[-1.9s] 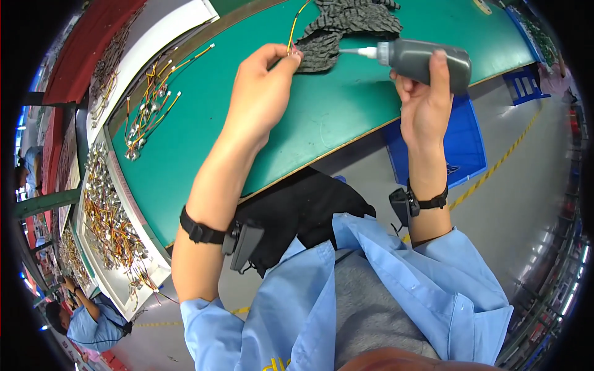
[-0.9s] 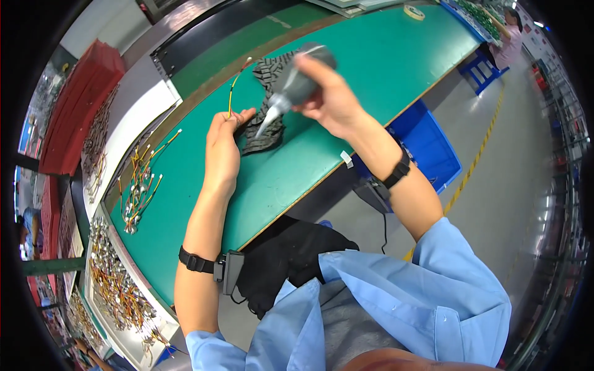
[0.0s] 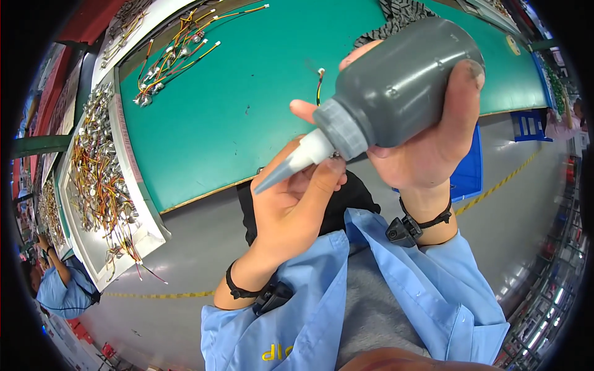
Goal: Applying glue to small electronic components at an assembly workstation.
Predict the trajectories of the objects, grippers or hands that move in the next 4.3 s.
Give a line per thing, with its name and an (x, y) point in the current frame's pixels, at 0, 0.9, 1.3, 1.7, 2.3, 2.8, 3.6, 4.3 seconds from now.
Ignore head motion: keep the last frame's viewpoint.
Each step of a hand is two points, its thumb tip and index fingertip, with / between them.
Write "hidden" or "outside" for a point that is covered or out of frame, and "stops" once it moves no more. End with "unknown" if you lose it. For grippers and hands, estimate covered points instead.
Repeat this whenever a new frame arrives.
dark grey glue bottle with nozzle: (390, 91) (455, 180) (457, 183) (457, 187) (460, 187) (462, 184) (465, 181) (468, 180)
potentiometer with coloured wires: (318, 96) (278, 135) (286, 137) (286, 137) (289, 135) (291, 135) stops
left hand: (333, 164)/(336, 144) (309, 210)/(303, 169) (321, 217)/(312, 180) (314, 217)/(312, 178) (326, 213)/(316, 176) stops
right hand: (488, 79)/(381, 32) (514, 271)/(460, 109) (506, 267)/(464, 124) (500, 272)/(468, 129) (498, 273)/(469, 131) (506, 261)/(474, 129) (506, 253)/(472, 130) (509, 252)/(476, 130)

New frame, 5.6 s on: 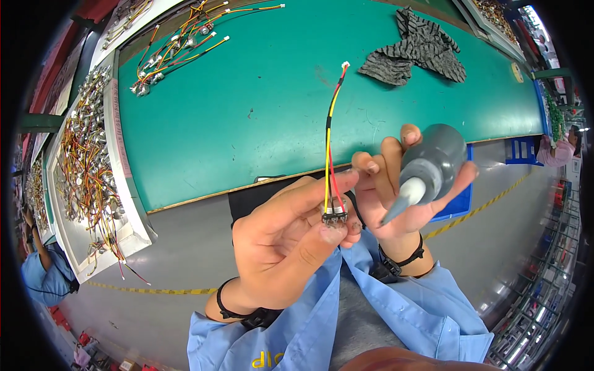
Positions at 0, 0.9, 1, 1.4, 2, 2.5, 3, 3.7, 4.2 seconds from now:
dark grey glue bottle with nozzle: (430, 167) (477, 107) (474, 105) (474, 106) (474, 108) (473, 101) (468, 99) (474, 106) (388, 131)
potentiometer with coloured wires: (329, 139) outside outside outside outside hidden hidden hidden hidden
potentiometer with coloured wires: (186, 61) (186, 61) (186, 61) (186, 61) (186, 61) (186, 61) (193, 92) (177, 110) (258, 102)
left hand: (336, 229)/(348, 171) outside outside outside outside (147, 56)/(150, 50) (155, 114)/(155, 98) (191, 164)/(186, 146) (305, 179)/(306, 153)
right hand: (483, 172)/(418, 138) (495, 113)/(468, 90) (491, 110)/(464, 88) (487, 109)/(463, 88) (486, 109)/(463, 92) (487, 104)/(460, 83) (486, 103)/(457, 82) (495, 115)/(459, 86) (451, 118)/(372, 88)

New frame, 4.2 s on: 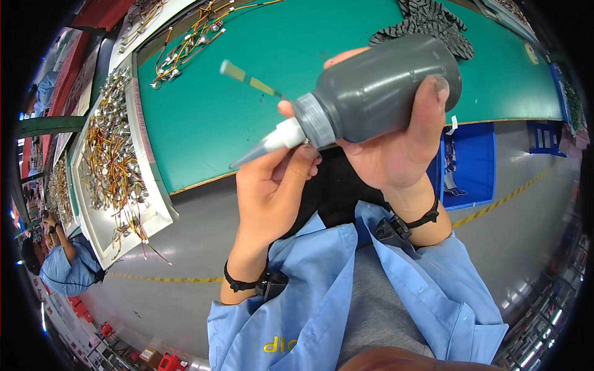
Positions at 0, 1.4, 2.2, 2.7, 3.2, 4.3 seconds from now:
dark grey glue bottle with nozzle: (371, 96) (451, 214) (444, 240) (446, 237) (451, 237) (454, 235)
potentiometer with coloured wires: (265, 88) (289, 130) (291, 137) (294, 135) (294, 135) (301, 132)
left hand: (310, 155)/(311, 131) (305, 217)/(314, 185) (319, 211)/(318, 178) (319, 210)/(320, 179) (317, 211)/(322, 179) (306, 211)/(327, 178)
right hand: (433, 78)/(351, 60) (479, 301)/(466, 161) (438, 316)/(464, 203) (445, 309)/(475, 199) (451, 309)/(481, 199) (455, 306)/(481, 197)

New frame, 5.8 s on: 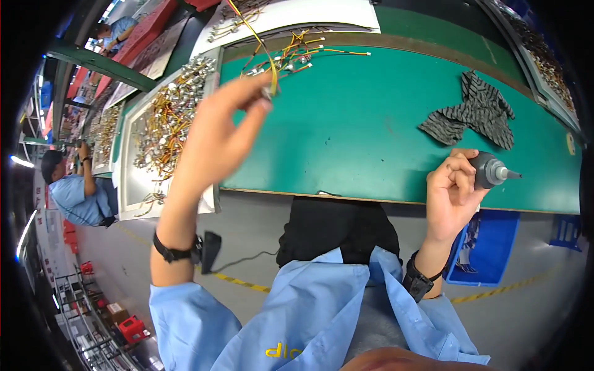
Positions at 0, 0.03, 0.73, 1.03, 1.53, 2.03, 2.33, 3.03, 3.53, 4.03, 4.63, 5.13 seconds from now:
dark grey glue bottle with nozzle: (488, 172) (486, 169) (491, 163) (492, 158) (491, 161) (492, 158) (490, 159) (489, 156) (488, 157) (490, 156) (404, 162) (460, 243)
potentiometer with coloured wires: (260, 42) (257, 36) outside outside outside hidden hidden hidden hidden hidden hidden hidden
potentiometer with coloured wires: (293, 72) (293, 72) (293, 72) (293, 72) (293, 72) (293, 72) (293, 72) (273, 92) (297, 133) (323, 129) (323, 121) (332, 147)
left hand: (268, 109)/(274, 81) (257, 91)/(263, 66) outside outside (262, 3)/outside (259, 46)/(263, 43) (249, 94)/(251, 87) (231, 93)/(231, 85) (250, 127)/(250, 117) (276, 158)/(278, 145) (348, 196)/(351, 180) (341, 220)/(338, 196)
right hand: (493, 168)/(478, 154) (491, 165)/(475, 152) (500, 157)/(487, 150) (498, 151)/(487, 148) (502, 157)/(486, 148) (503, 154)/(485, 143) (500, 155)/(484, 143) (503, 156)/(481, 140) (506, 157)/(481, 140) (505, 155)/(480, 138) (469, 150)/(408, 127) (500, 296)/(489, 213)

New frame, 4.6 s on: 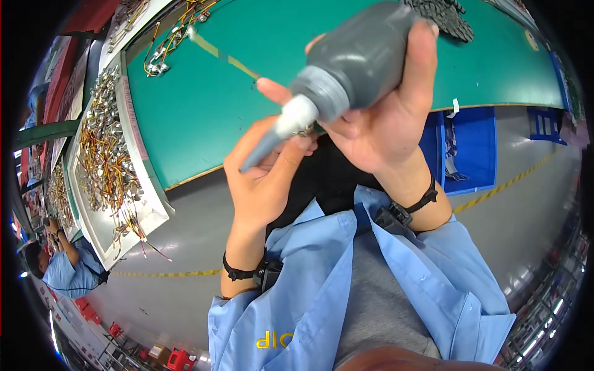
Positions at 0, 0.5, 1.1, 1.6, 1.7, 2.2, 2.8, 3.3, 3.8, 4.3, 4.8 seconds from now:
dark grey glue bottle with nozzle: (353, 67) (466, 155) (450, 170) (444, 182) (443, 183) (447, 190) (450, 187) (451, 185) (453, 185) (457, 182) (466, 149)
potentiometer with coloured wires: (241, 67) (260, 87) (271, 94) (268, 99) (269, 100) (275, 101) (278, 99) (280, 101) (280, 101) (283, 99) (289, 93)
left hand: (301, 140)/(298, 120) (298, 171)/(282, 143) (311, 196)/(292, 161) (312, 193)/(291, 158) (310, 191)/(290, 158) (311, 192)/(294, 156) (309, 191)/(297, 155) (307, 191)/(296, 156) (302, 190)/(294, 156) (303, 188)/(295, 154) (299, 186)/(297, 153)
right hand: (437, 32)/(340, 18) (534, 216)/(502, 104) (507, 252)/(450, 106) (488, 274)/(456, 124) (485, 277)/(458, 124) (479, 282)/(460, 130) (476, 277)/(464, 134) (480, 277)/(466, 135) (484, 273)/(468, 135) (489, 266)/(473, 134) (527, 190)/(472, 95)

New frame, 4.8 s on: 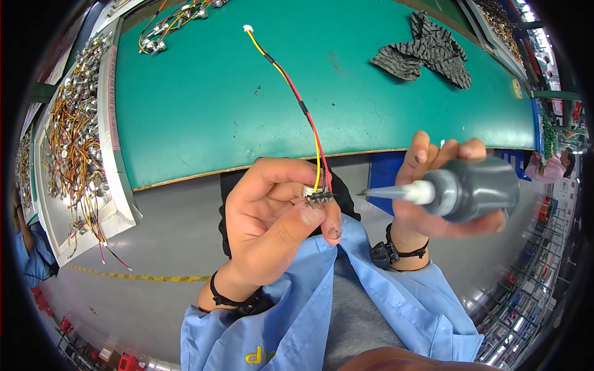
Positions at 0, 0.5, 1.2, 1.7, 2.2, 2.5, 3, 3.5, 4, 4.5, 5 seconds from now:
dark grey glue bottle with nozzle: (464, 190) (462, 130) (456, 108) (458, 105) (458, 105) (455, 100) (453, 106) (439, 100) (422, 110) (447, 133) (430, 142)
potentiometer with coloured wires: (303, 106) (337, 67) outside outside outside hidden hidden hidden hidden hidden hidden
potentiometer with coloured wires: hidden hidden (191, 15) (191, 15) (191, 15) (191, 15) (192, 14) (235, 18) (244, 39) (247, 26) (295, 97)
left hand: (310, 212)/(313, 175) (302, 182)/(308, 127) outside outside outside outside (159, 58)/(158, 48) (195, 71)/(192, 59) (200, 80)/(199, 62) (256, 120)/(252, 95) (320, 170)/(320, 140)
right hand: (510, 226)/(479, 145) (486, 133)/(454, 107) (482, 116)/(445, 85) (476, 109)/(446, 86) (477, 109)/(445, 85) (475, 103)/(441, 78) (467, 105)/(442, 91) (453, 98)/(427, 90) (427, 102)/(407, 95) (491, 143)/(427, 95) (505, 198)/(455, 84)

